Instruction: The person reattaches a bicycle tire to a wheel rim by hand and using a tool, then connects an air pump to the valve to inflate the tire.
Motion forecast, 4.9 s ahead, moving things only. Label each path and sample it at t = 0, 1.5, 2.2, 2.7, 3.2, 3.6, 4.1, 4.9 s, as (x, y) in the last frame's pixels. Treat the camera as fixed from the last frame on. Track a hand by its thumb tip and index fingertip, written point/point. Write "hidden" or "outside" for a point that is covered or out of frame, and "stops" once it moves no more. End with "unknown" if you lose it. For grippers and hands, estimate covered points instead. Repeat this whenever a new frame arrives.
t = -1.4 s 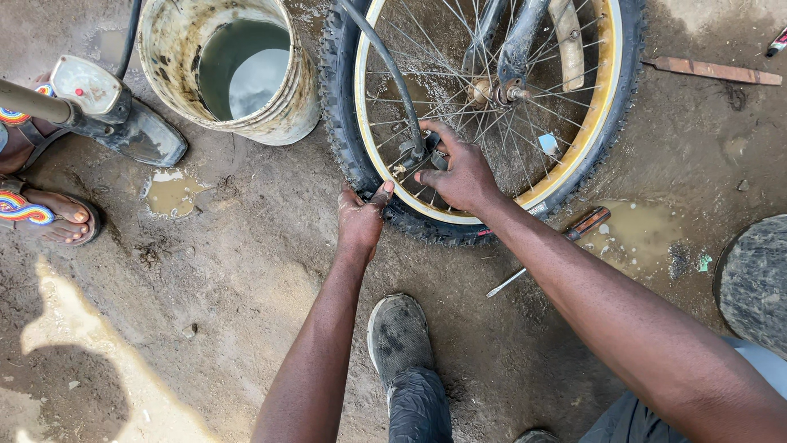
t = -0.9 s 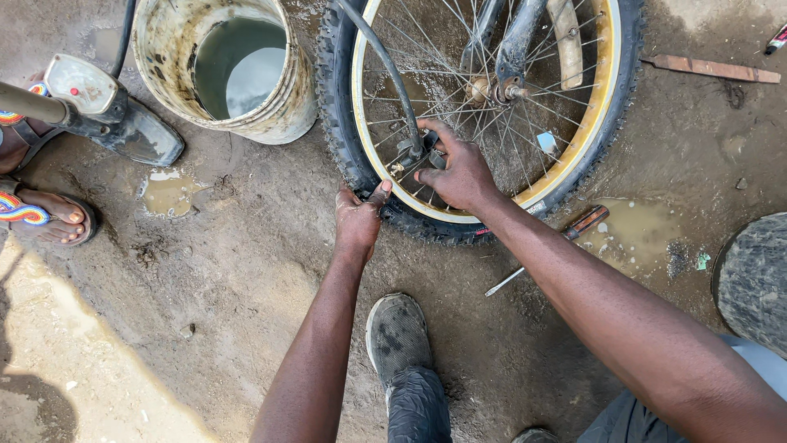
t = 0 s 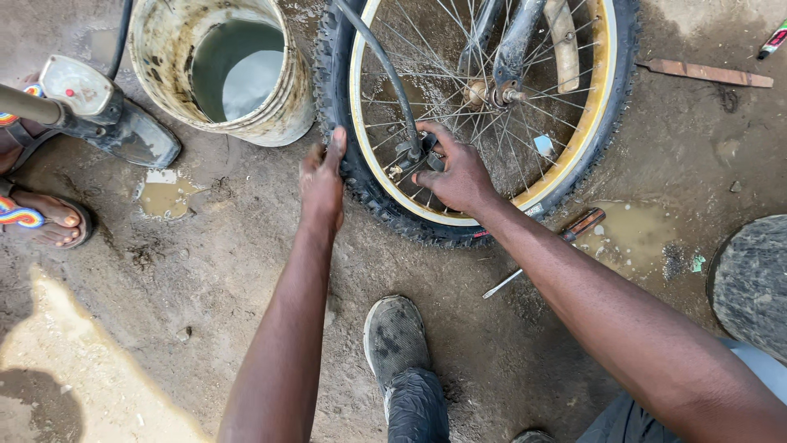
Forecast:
left hand: (343, 134)/(322, 147) (391, 182)/(374, 165) (389, 181)/(373, 165) (392, 180)/(375, 164) (392, 179)/(376, 166) (395, 173)/(377, 167) stops

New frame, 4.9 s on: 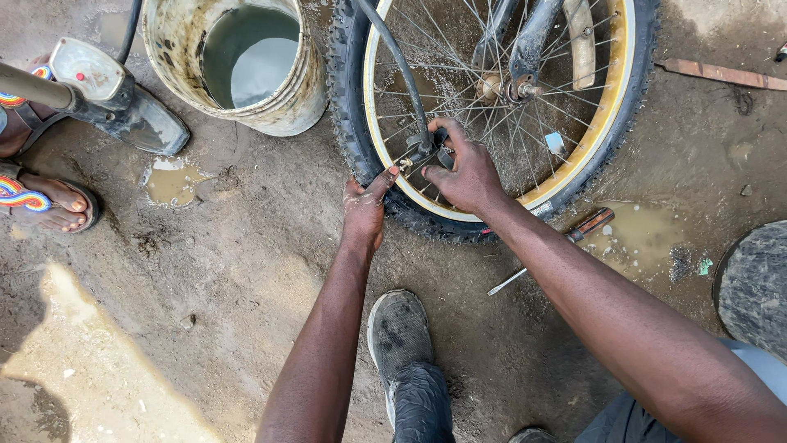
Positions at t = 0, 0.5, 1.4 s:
right hand: (432, 170)/(432, 129) (422, 163)/(428, 125) (452, 152)/(450, 117)

